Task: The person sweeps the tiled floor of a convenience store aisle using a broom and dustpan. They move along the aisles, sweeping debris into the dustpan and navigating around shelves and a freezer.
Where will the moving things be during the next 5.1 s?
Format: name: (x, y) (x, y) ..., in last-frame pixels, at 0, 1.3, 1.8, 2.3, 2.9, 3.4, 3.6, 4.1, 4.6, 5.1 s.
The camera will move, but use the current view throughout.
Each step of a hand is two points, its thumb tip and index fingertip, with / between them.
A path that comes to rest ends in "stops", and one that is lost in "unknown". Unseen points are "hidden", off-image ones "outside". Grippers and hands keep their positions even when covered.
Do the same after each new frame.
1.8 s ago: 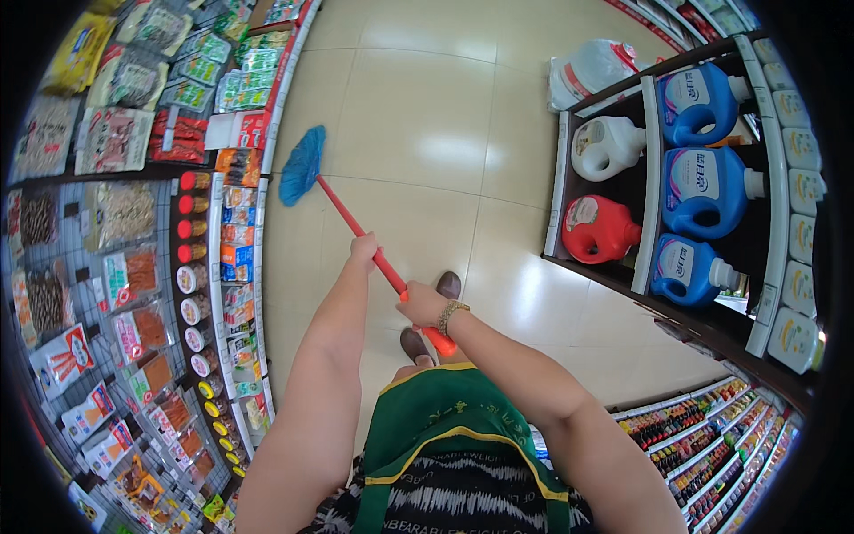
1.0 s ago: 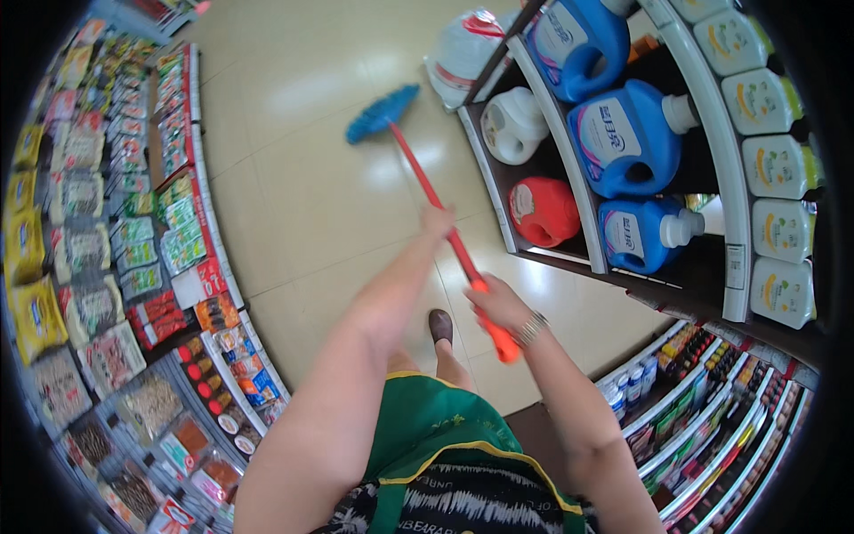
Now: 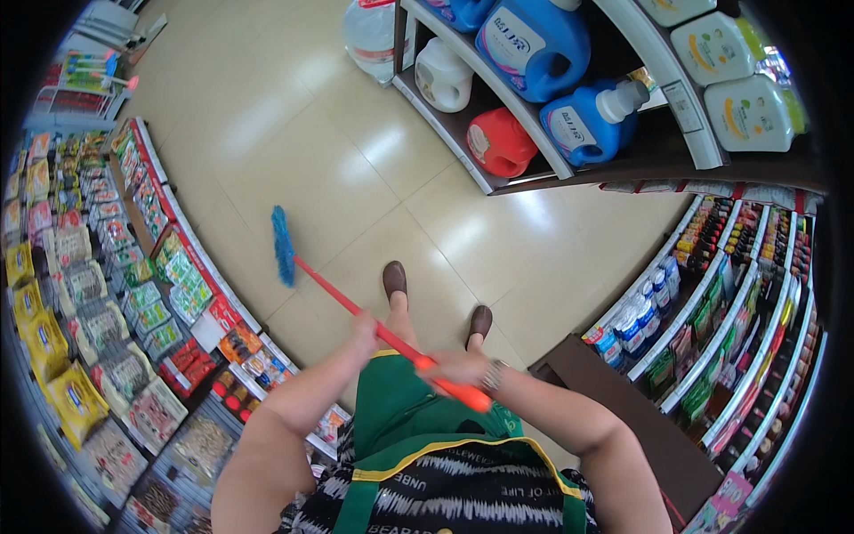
red-handled broom with blue bristles: (339, 296) (582, 333) (438, 389) (654, 273) (640, 251) (708, 166) (725, 178) (664, 236) (725, 164) (719, 223)
left hand: (371, 308)/(376, 312) (602, 345)/(599, 348) (434, 378)/(434, 380) (646, 283)/(643, 291) (616, 256)/(616, 260) (695, 176)/(694, 179) (714, 192)/(713, 198) (636, 249)/(639, 256) (712, 177)/(712, 180) (713, 256)/(707, 256)
right hand: (421, 375)/(427, 377) (614, 436)/(615, 420) (508, 421)/(509, 418) (677, 345)/(679, 344) (694, 275)/(689, 278) (731, 208)/(727, 208) (748, 233)/(744, 226) (710, 258)/(706, 262) (748, 204)/(744, 197) (761, 242)/(754, 244)

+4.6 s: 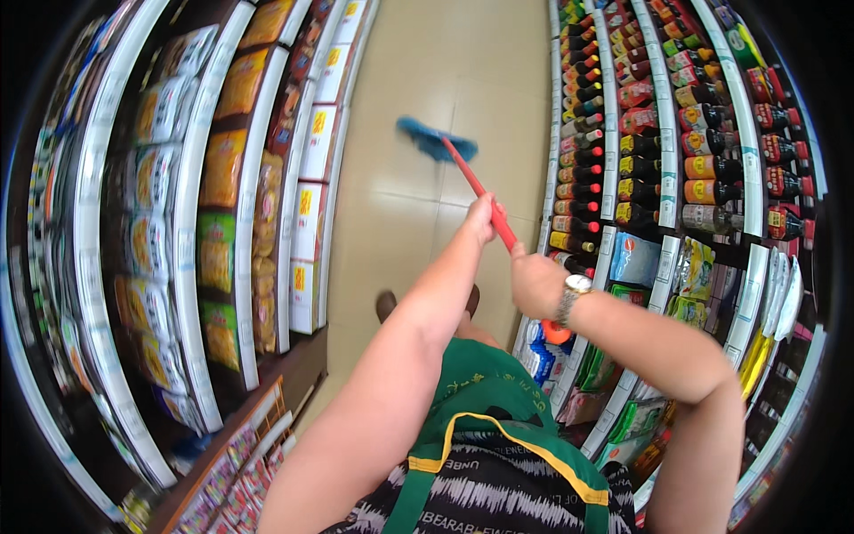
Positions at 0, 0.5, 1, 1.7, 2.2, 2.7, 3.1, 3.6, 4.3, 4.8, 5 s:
red-handled broom with blue bristles: (472, 180) (498, 332) (482, 251) (510, 124) (549, 109) outside outside outside outside outside outside
left hand: (491, 192)/(493, 200) (495, 399)/(487, 401) (471, 297)/(468, 298) (509, 208)/(498, 214) (538, 159)/(536, 162) (555, 4)/(553, 5) outside (499, 10)/(499, 13) outside outside outside
right hand: (531, 280)/(528, 251) (468, 481)/(468, 470) (479, 339)/(474, 339) (540, 146)/(517, 161) (566, 85)/(565, 90) outside outside outside outside outside outside

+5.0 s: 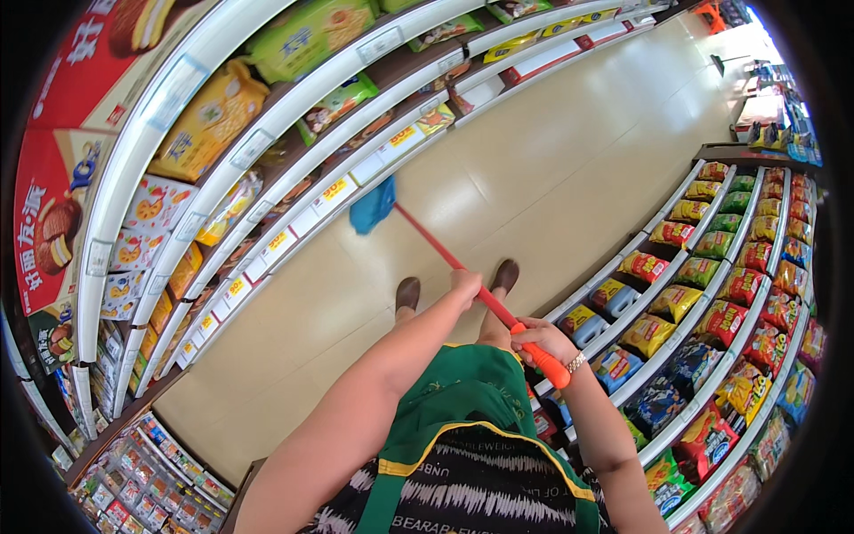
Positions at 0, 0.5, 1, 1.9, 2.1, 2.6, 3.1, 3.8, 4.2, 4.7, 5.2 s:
red-handled broom with blue bristles: (438, 247) (592, 202) (634, 127) (469, 280) (542, 232) (681, 177) (510, 271) (706, 170) (697, 216) (714, 149) (725, 131)
left hand: (478, 277)/(474, 276) (614, 244)/(613, 248) (638, 150)/(636, 152) (465, 288)/(464, 291) (543, 250)/(544, 254) (688, 215)/(686, 219) (491, 285)/(491, 289) (699, 201)/(698, 204) (683, 263)/(680, 263) (696, 167)/(694, 165) (712, 147)/(706, 145)
right hand: (517, 337)/(514, 333) (678, 296)/(665, 288) (686, 177)/(680, 178) (546, 301)/(540, 303) (626, 262)/(621, 268) (726, 263)/(720, 256) (587, 284)/(589, 290) (721, 222)/(720, 220) (747, 226)/(740, 231) (739, 150)/(735, 151) (744, 135)/(740, 136)

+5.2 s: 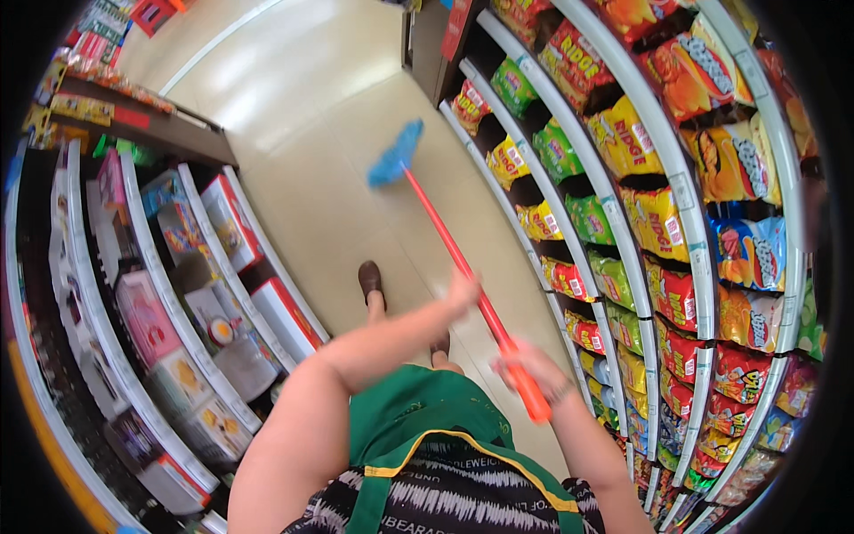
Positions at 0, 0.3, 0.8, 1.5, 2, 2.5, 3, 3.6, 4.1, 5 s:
red-handled broom with blue bristles: (448, 243) (511, 346) (447, 172) (325, 16) (366, 113) (276, 20) (257, 40) (230, 117) (218, 42) (175, 34)
left hand: (478, 274)/(470, 271) (538, 381)/(531, 389) (472, 204)/(469, 209) (352, 36)/(350, 41) (409, 158)/(412, 163) (301, 35)/(302, 38) (304, 29)/(312, 33) (268, 114)/(272, 115) (254, 37)/(261, 35) (199, 35)/(203, 37)
right hand: (502, 357)/(500, 349) (532, 437)/(526, 433) (452, 181)/(455, 191) (327, 22)/(332, 27) (330, 72)/(337, 86) (278, 10)/(282, 16) outside (237, 53)/(242, 56) outside outside/(187, 2)

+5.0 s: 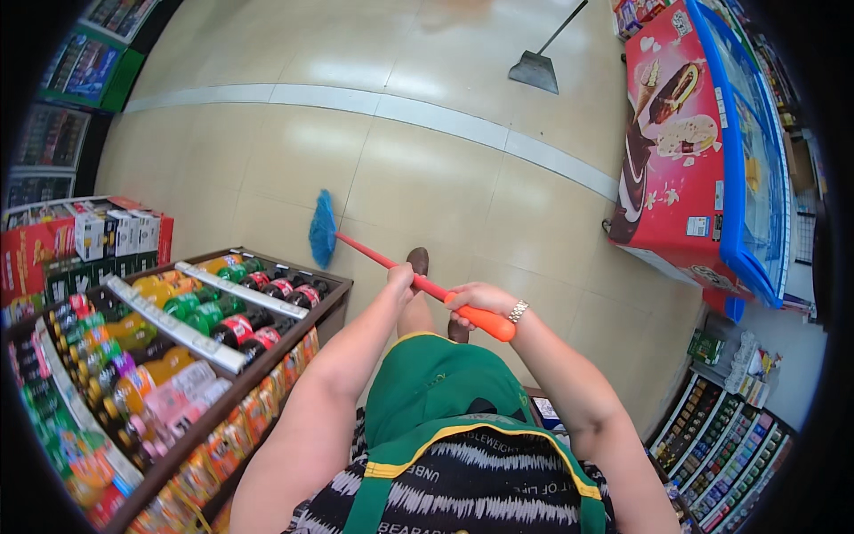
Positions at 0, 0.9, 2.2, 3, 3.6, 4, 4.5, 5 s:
red-handled broom with blue bristles: (383, 260) (462, 209) (575, 327) (621, 341) (650, 369) (651, 348) (665, 306) (613, 251)
left hand: (414, 264)/(416, 267) (475, 250)/(475, 257) (548, 376)/(543, 372) (593, 381)/(585, 381) (632, 375)/(630, 367) (625, 378)/(622, 369) (640, 324)/(640, 312) (577, 291)/(576, 273)
right hand: (451, 305)/(444, 304) (496, 293)/(495, 283) (549, 397)/(551, 386) (602, 399)/(602, 391) (634, 378)/(635, 381) (645, 421)/(640, 411) (643, 328)/(648, 330) (595, 299)/(595, 302)

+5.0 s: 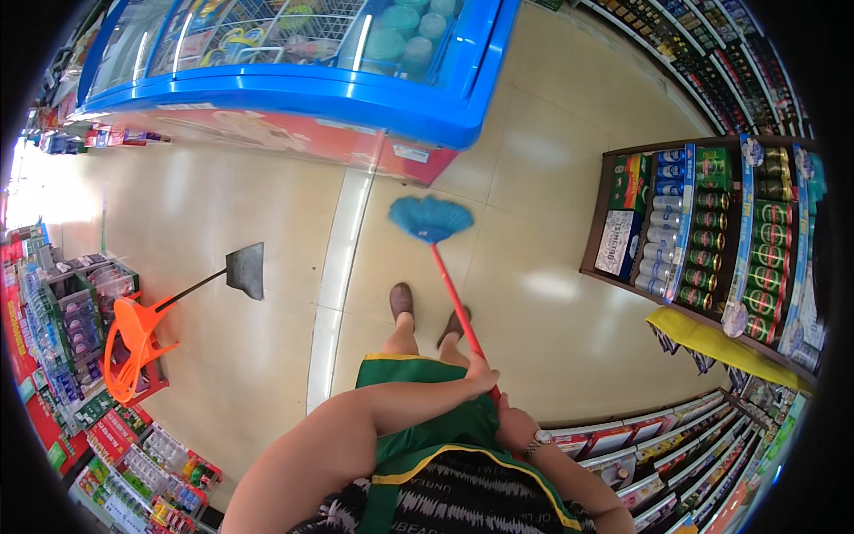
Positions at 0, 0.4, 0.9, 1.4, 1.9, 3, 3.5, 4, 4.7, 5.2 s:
red-handled broom with blue bristles: (455, 298) (400, 303) (389, 382) (404, 355) (268, 372) (179, 288) (206, 310) (280, 382) (288, 443) (297, 452)
gray long-handled dustpan: (243, 270) (243, 270) (243, 270) (243, 270) (243, 270) (246, 286) (259, 339) (266, 388) (259, 404) (255, 416)
left hand: (495, 370)/(477, 355) (444, 351)/(426, 339) (439, 423)/(423, 411) (427, 398)/(422, 389) (306, 407)/(309, 395) (180, 345)/(182, 346) (232, 430)/(238, 433) (266, 471)/(271, 474) (261, 484)/(264, 486) (257, 491)/(260, 492)
right hand: (503, 427)/(508, 395) (450, 417)/(453, 391) (442, 480)/(444, 459) (401, 455)/(411, 436) (287, 473)/(290, 449) (219, 355)/(217, 327) (246, 340)/(252, 328) (361, 482)/(360, 458) (328, 503)/(331, 492) (344, 517)/(347, 503)

